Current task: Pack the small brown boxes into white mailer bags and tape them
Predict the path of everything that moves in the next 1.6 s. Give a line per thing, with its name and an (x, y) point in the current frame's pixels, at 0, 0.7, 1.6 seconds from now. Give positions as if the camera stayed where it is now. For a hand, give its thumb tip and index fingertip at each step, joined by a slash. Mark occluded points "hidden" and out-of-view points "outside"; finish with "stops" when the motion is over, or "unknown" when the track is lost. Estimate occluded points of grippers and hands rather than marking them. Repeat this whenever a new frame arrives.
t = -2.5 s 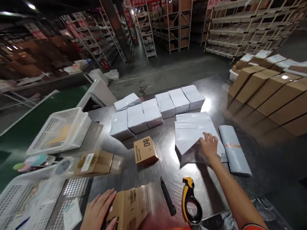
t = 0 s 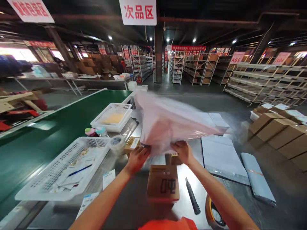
white plastic mailer bag: (170, 123) (162, 165) (161, 169)
left hand: (149, 153)/(148, 151) (142, 189)/(146, 193) (145, 204)/(145, 210)
right hand: (174, 148)/(173, 147) (185, 184)/(182, 190) (181, 199)/(185, 206)

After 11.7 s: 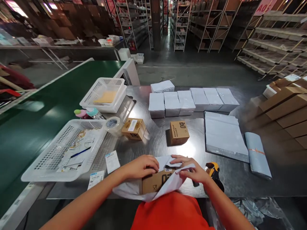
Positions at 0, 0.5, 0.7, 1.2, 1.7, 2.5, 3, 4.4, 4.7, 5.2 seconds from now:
white plastic mailer bag: (156, 180) (156, 177) (155, 177) (159, 177) (158, 181) (159, 182) (159, 181) (149, 183) (151, 183) (160, 179)
larger brown printed box: (156, 181) (152, 174) (152, 173) hidden hidden hidden hidden hidden hidden hidden
left hand: (156, 171)/(159, 173) (107, 199)/(139, 169) (131, 187)/(138, 178) (128, 176)/(132, 181) (131, 173)/(132, 180) (133, 169)/(134, 175) (131, 171)/(132, 177) (130, 174)/(130, 175) (130, 175)/(130, 176) (131, 176)/(129, 181)
right hand: (180, 174)/(177, 175) (182, 160)/(179, 165) (183, 159)/(180, 162) (191, 164)/(186, 167) (190, 165)/(188, 172) (189, 164)/(191, 167) (187, 163)/(188, 164) (126, 177)/(120, 179) (126, 178)/(124, 180) unknown

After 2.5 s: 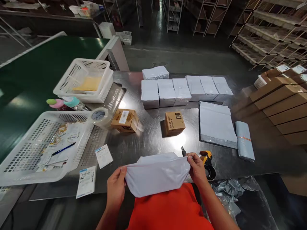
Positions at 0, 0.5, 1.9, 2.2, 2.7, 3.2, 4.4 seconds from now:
white plastic mailer bag: (157, 175) (157, 174) (148, 178) (150, 178) (159, 171) (158, 175) (157, 174)
left hand: (128, 165)/(130, 169) (126, 167)/(127, 172) (125, 170)/(125, 171) (126, 171)/(126, 171) (127, 172)/(125, 176) (128, 175)/(121, 178) (129, 166)/(126, 175)
right hand: (188, 156)/(188, 157) (185, 154)/(185, 155) (121, 174)/(114, 176) (121, 175)/(119, 177) unknown

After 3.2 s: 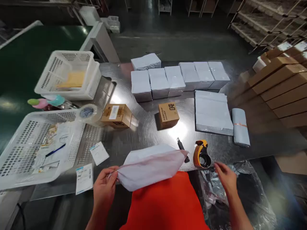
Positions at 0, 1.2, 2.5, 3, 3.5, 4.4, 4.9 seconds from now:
white plastic mailer bag: (151, 167) (149, 167) (151, 164) (155, 146) (150, 155) (155, 159) (156, 156)
small brown printed box: (168, 115) (168, 115) (168, 115) (168, 115) (168, 115) (168, 114) (172, 101)
yellow and black tape dispenser: (202, 155) (202, 155) (202, 155) (202, 155) (202, 155) (201, 156) (209, 153)
left hand: (118, 171)/(112, 173) (119, 162)/(117, 170) (129, 163)/(129, 162) unknown

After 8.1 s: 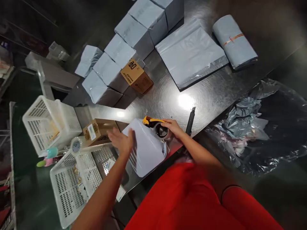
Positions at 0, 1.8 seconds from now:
white plastic mailer bag: (145, 148) (151, 138)
yellow and black tape dispenser: (158, 127) (177, 141)
left hand: (131, 130)/(125, 127) (142, 111)/(142, 112)
right hand: (160, 124)/(159, 120) (179, 139)/(174, 136)

